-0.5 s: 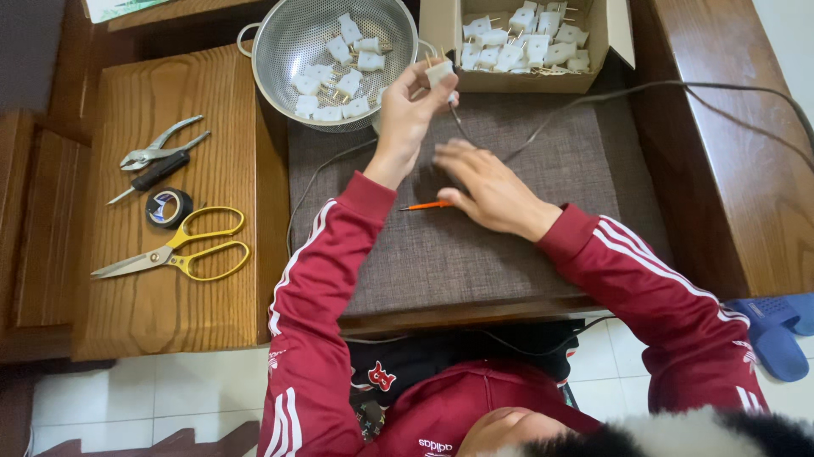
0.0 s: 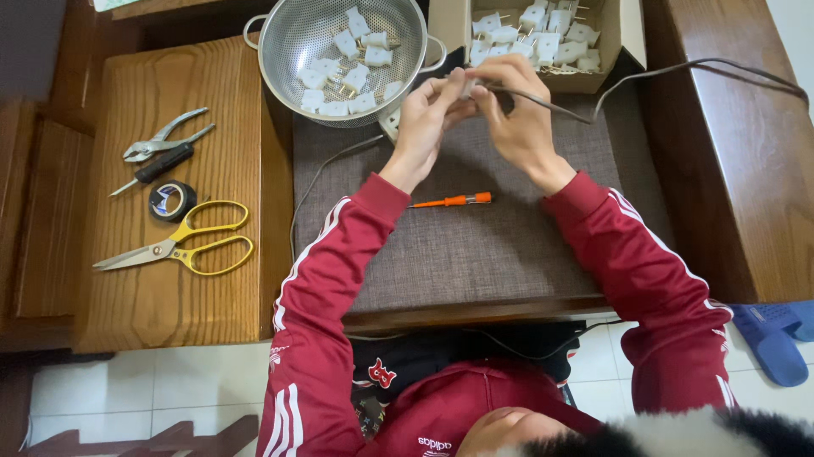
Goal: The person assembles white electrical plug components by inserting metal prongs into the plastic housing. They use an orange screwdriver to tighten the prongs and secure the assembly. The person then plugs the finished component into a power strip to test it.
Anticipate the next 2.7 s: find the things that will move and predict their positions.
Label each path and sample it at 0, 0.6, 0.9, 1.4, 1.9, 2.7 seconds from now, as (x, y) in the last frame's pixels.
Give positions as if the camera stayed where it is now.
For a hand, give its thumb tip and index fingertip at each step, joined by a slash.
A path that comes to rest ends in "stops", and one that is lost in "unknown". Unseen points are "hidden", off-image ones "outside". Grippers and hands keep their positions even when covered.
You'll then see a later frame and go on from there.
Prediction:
white plug with dark cord: (468, 88) (437, 83) (435, 86) (439, 90) (443, 95) (441, 98)
beige power strip: (399, 119) (417, 112) (415, 115) (416, 119) (422, 121) (423, 122)
left hand: (460, 76)/(465, 85) (407, 128)/(404, 121) (404, 152)/(366, 137) (395, 145)/(383, 127) (402, 145)/(384, 122) (402, 149)/(381, 122)
right hand: (473, 83)/(470, 73) (447, 79)/(433, 71) (439, 83)/(431, 78) (442, 84)/(430, 80) (449, 89)/(441, 89) (480, 159)/(480, 99)

